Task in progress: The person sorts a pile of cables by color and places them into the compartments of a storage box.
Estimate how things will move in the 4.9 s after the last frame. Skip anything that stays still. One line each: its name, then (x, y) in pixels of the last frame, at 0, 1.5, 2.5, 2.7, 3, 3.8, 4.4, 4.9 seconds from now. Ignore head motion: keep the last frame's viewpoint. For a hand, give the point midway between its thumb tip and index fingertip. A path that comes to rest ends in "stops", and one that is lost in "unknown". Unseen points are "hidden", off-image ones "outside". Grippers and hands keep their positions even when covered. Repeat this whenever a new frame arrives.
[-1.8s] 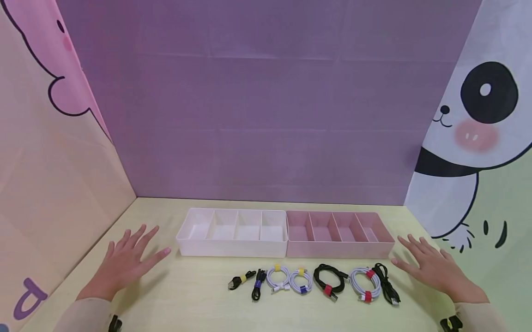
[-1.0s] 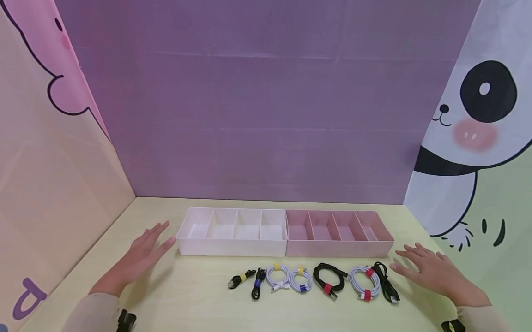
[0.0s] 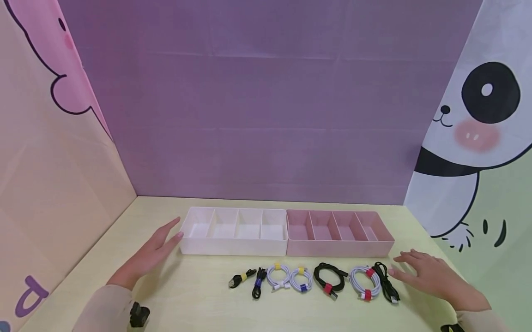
black bundled USB cable: (386, 281) (386, 281) (386, 282) (385, 282) (385, 281) (384, 276) (386, 271) (384, 266)
right hand: (381, 263) (374, 271) (374, 275) unknown

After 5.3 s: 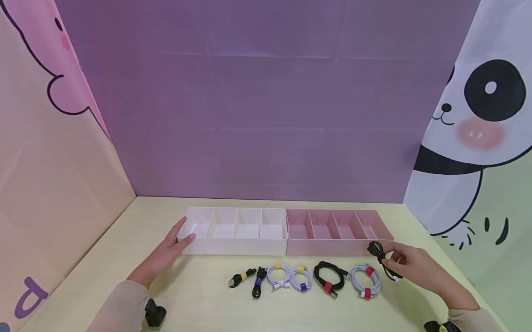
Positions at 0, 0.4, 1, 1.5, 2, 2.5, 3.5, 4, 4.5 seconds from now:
black bundled USB cable: (383, 261) (382, 255) (380, 244) (377, 237) (377, 232) (376, 230) (375, 221) stops
right hand: (370, 257) (370, 251) (369, 241) (368, 233) (367, 227) (366, 226) (365, 218) stops

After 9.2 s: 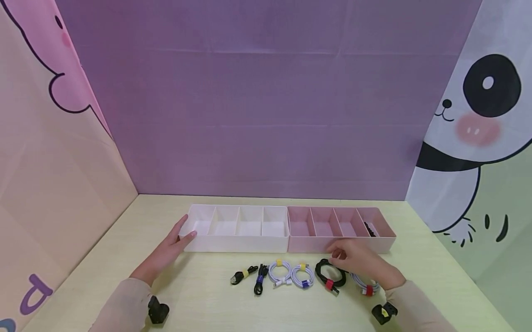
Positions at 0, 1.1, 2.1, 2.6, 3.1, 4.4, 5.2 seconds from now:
black coiled cable with red strap: (331, 275) (331, 275) (330, 276) (328, 276) (328, 275) (332, 260) (336, 246)
right hand: (319, 255) (318, 261) (318, 260) (320, 261) (321, 260) (329, 246) (334, 236)

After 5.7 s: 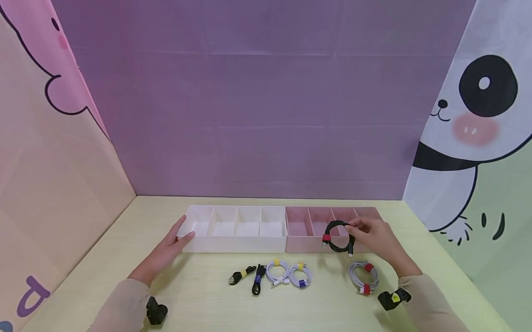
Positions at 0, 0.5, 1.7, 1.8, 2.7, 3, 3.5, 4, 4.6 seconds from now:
black coiled cable with red strap: (338, 236) (343, 228) (352, 219) (352, 218) (354, 217) (354, 216) (354, 217) (347, 226) (347, 226)
right hand: (336, 228) (344, 221) (353, 212) (354, 211) (356, 211) (356, 211) (356, 211) (351, 212) (344, 213)

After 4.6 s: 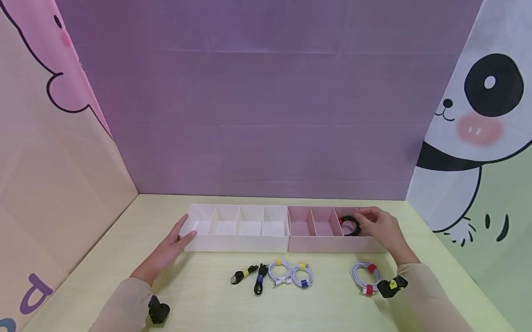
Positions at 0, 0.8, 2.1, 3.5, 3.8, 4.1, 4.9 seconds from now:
right hand: (346, 213) (330, 221) (295, 240) (262, 259) (258, 263) (254, 267) (255, 273)

